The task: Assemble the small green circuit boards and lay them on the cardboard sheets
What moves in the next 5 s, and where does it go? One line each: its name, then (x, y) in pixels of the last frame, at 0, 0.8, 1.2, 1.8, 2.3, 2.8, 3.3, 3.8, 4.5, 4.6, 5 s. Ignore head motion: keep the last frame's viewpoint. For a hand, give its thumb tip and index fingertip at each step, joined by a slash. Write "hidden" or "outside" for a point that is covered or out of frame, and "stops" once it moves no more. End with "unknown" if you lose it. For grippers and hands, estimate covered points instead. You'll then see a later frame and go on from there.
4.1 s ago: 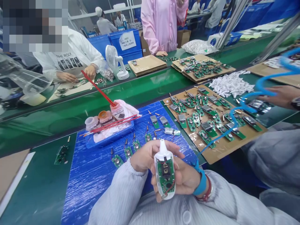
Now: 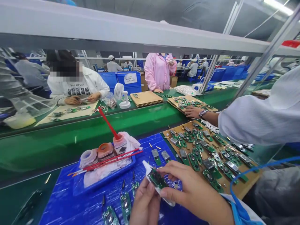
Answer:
white plastic casing with circuit board: (158, 182) (162, 189) (160, 185) (162, 187) (162, 187) (163, 184) (165, 188) (168, 193) (180, 204) (179, 202) (168, 191)
left hand: (153, 181)/(154, 172) (160, 189)/(162, 175) (157, 182)/(160, 171) (158, 186)/(159, 172) (160, 189)/(163, 176) (159, 190)/(152, 169) (164, 195)/(156, 174) (166, 195)/(162, 189) (179, 218)/(176, 207) (175, 213)/(173, 204) (159, 197)/(157, 193)
right hand: (159, 192)/(156, 174) (159, 193)/(163, 192) (159, 185)/(156, 181) (170, 196)/(163, 177) (169, 197)/(171, 188) (173, 198)/(185, 195) (182, 198)/(198, 211) (186, 192)/(204, 207) (197, 187)/(214, 209) (195, 186)/(211, 206) (190, 192)/(196, 187)

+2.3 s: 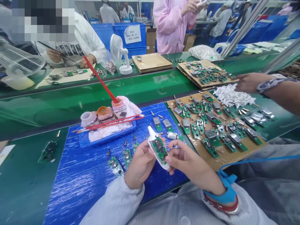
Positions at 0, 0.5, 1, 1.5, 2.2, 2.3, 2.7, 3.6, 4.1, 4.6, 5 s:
white plastic casing with circuit board: (159, 149) (160, 146) (162, 150) (165, 154) (176, 164) (175, 163) (166, 153) (179, 173) (175, 176) (169, 171) (165, 168)
left hand: (157, 150)/(161, 140) (156, 151)/(151, 133) (161, 156)/(153, 137) (163, 157)/(159, 151) (175, 177)/(172, 167) (170, 172)/(169, 165) (155, 157)/(153, 153) (162, 181)/(159, 168) (164, 189)/(156, 177) (162, 177)/(160, 182) (166, 177)/(153, 176)
right hand: (165, 157)/(168, 150) (170, 158)/(182, 157) (179, 159)/(194, 171) (184, 155)/(201, 169) (196, 152)/(211, 171) (194, 151)/(208, 169) (189, 155)/(197, 152) (203, 173)/(208, 170) (195, 173)/(193, 165) (184, 164)/(185, 163) (180, 163)/(181, 163)

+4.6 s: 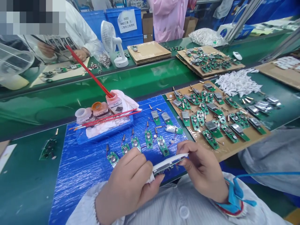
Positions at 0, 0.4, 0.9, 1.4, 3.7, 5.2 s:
white plastic casing with circuit board: (165, 165) (161, 162) (157, 158) (165, 165) hidden (240, 101)
left hand: (158, 171)/(155, 177) (161, 172)/(148, 171) (165, 185)/(160, 144) (162, 169)/(171, 150) unknown
right hand: (181, 158)/(181, 157) (177, 157)/(178, 157) (172, 156)/(171, 156) (176, 154)/(173, 135) (190, 100)/(182, 94) (252, 108)/(234, 100)

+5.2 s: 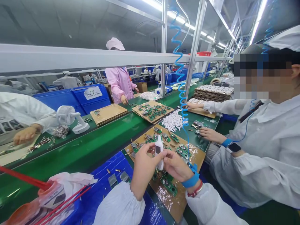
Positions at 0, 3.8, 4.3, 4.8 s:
white plastic casing with circuit board: (159, 153) (193, 117) (198, 120) (198, 113)
right hand: (163, 158)/(157, 151) (197, 118)/(197, 118) (199, 119)/(201, 121) (196, 116)/(204, 117)

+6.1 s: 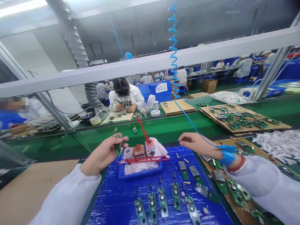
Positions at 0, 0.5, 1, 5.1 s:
small green circuit board: (118, 144) hidden hidden (210, 216)
small green circuit board: (135, 130) (135, 130) (127, 124) outside
pair of thin red paintbrushes: (144, 160) (144, 160) (144, 160) outside
left hand: (124, 139)/(121, 136) (138, 122)/(137, 123) (135, 121)/(135, 122) (207, 208)/(192, 195)
right hand: (180, 142)/(179, 144) (151, 136)/(153, 135) (152, 160)/(153, 164) unknown

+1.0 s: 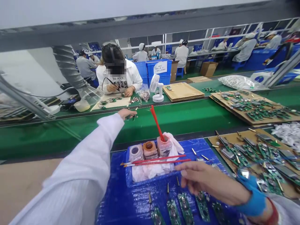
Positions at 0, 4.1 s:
small green circuit board: (132, 116) outside
left hand: (136, 109)/(136, 111) outside

